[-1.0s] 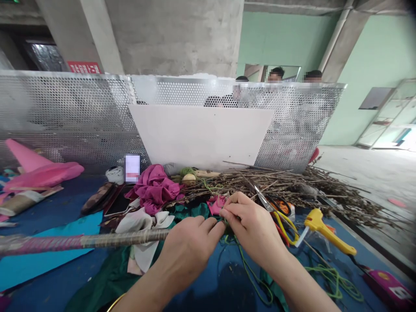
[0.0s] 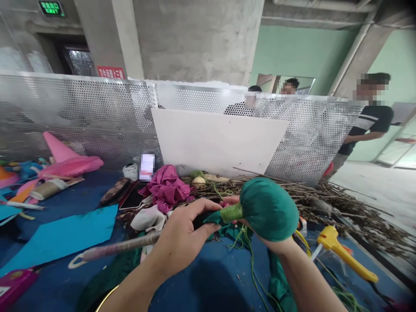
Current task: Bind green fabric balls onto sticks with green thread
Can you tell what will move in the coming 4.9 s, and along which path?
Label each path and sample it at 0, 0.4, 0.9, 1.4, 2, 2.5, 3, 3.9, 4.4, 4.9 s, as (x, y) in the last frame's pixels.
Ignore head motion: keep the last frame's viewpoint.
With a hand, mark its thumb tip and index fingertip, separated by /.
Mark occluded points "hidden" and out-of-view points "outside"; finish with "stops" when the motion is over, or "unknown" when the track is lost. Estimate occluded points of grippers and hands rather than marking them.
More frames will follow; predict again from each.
long stick with large green fabric ball: (216, 218) (202, 205) (213, 211) (215, 210) (214, 215) (217, 229) (220, 230) (212, 215) (204, 207) (212, 211)
green thread: (244, 244) (223, 247) (221, 249) (224, 251) (238, 250) (245, 252) (249, 255) (245, 248) (226, 261) (224, 263)
left hand: (216, 224)/(221, 214) (207, 210)/(210, 199) (217, 218)/(220, 205) (215, 216)/(219, 205) (211, 220)/(217, 211) (214, 232)/(222, 225) (226, 234)/(232, 229) (213, 220)/(219, 210) (206, 213)/(212, 203) (213, 215)/(217, 205)
right hand: (234, 215)/(228, 208) (227, 229)/(223, 240) (241, 222)/(238, 249) (241, 222)/(237, 249) (233, 217)/(232, 233) (236, 211)/(232, 225) (236, 211)/(234, 225) (233, 208)/(229, 199) (227, 239)/(217, 247) (239, 213)/(240, 234)

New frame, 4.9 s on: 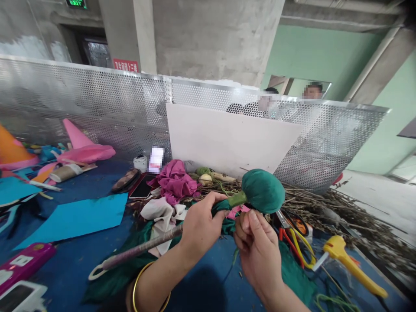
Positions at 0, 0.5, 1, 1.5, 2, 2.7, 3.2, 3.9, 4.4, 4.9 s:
long stick with large green fabric ball: (221, 206) (227, 214) (236, 225) (241, 231) (238, 235) (238, 235) (232, 221) stops
green-wrapped stick with small green ball: hidden outside outside (105, 163) (149, 158) (215, 169) (211, 169) stops
green thread: (234, 257) (234, 259) (239, 263) (230, 264) (234, 270) (244, 269) (234, 257) (233, 254) stops
left hand: (222, 211)/(226, 201) (229, 217)/(235, 209) (56, 194)/(64, 187) unknown
right hand: (251, 210)/(250, 231) (239, 211)/(242, 222) (250, 214)/(252, 214) (253, 225)/(257, 223) (248, 228)/(251, 233) (251, 227)/(251, 234) (239, 217)/(240, 228) stops

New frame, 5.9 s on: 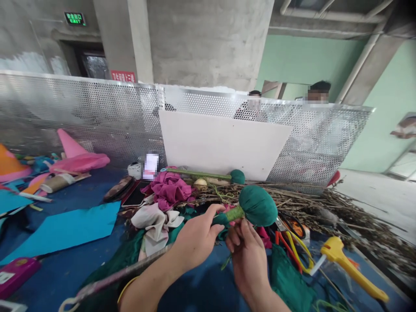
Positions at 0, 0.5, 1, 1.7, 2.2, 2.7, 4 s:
long stick with large green fabric ball: (220, 220) (220, 222) (229, 242) (230, 245) (223, 230) (221, 224) (220, 222)
green thread: (226, 261) (242, 230) (257, 265) (258, 270) (256, 260) (244, 251) (230, 266)
left hand: (219, 225)/(224, 213) (218, 226)/(219, 225) (227, 249)/(229, 247) (228, 249)/(237, 244) (217, 235)/(226, 229) (223, 229)/(228, 221) (222, 227)/(229, 217)
right hand: (244, 217)/(239, 227) (229, 237)/(224, 252) (247, 218)/(245, 233) (243, 218)/(239, 231) (281, 207)/(277, 222) (245, 220)/(244, 220) (235, 235)/(233, 255)

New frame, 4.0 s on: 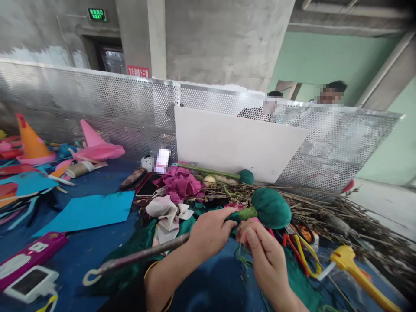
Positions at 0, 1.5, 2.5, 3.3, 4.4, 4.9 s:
long stick with large green fabric ball: (231, 218) (235, 238) (231, 218) (235, 218) (236, 225) (241, 237)
green thread: (242, 258) (262, 271) hidden (250, 256) (265, 263) (270, 272)
left hand: (233, 222)/(240, 213) (245, 241)/(251, 233) (236, 224)/(241, 214) (240, 224)/(244, 207) (236, 230)/(238, 225) (239, 242)/(243, 238)
right hand: (248, 230)/(245, 248) (254, 217)/(248, 228) unknown

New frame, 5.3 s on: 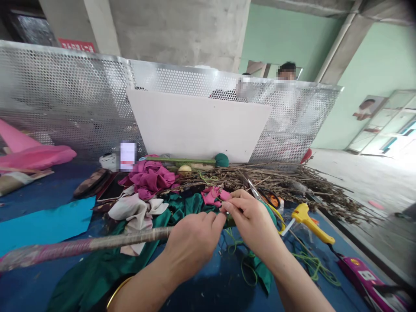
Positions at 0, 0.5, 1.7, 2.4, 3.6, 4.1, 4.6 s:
long stick with large green fabric ball: (214, 225) (212, 220) (187, 206) (189, 203) (203, 217) (204, 225) (207, 225)
green thread: (238, 246) (237, 240) (219, 225) (208, 241) (217, 239) (222, 241) (229, 242)
left hand: (213, 227)/(220, 221) (209, 223)/(218, 216) (199, 205)/(196, 204) (197, 202)/(199, 204) (207, 220)/(209, 228) (207, 229)/(214, 219) (211, 228)/(223, 215)
right hand: (225, 201)/(222, 216) (227, 206)/(225, 218) (226, 197)/(219, 193) (233, 211)/(222, 236) (217, 211)/(208, 223) (216, 206)/(209, 219) (222, 201)/(216, 212)

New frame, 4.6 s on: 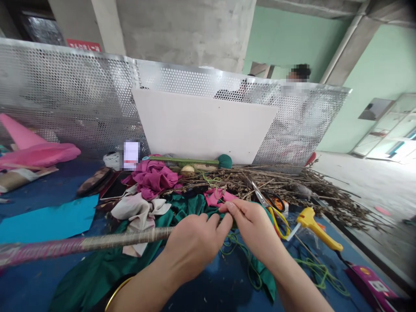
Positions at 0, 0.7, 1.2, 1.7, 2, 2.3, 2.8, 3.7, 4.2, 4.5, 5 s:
long stick with large green fabric ball: (211, 227) (208, 216) (197, 207) (200, 209) (205, 208) (202, 205) (209, 210) (212, 208) (207, 211) (206, 211) (211, 206)
green thread: (234, 245) (225, 239) (220, 245) (211, 255) (215, 248) (215, 247) (219, 249) (222, 254) (221, 260) (217, 259) (218, 256)
left hand: (215, 230)/(228, 217) (206, 222)/(217, 213) (204, 211)/(211, 198) (207, 212)/(215, 204) (210, 213)/(212, 205) (207, 209)/(210, 203) (213, 212)/(213, 210) (218, 218)/(223, 219) (220, 209)/(216, 221) (212, 212)/(205, 227) (210, 212)/(215, 200)
right hand: (227, 203)/(220, 214) (258, 193)/(257, 205) unknown

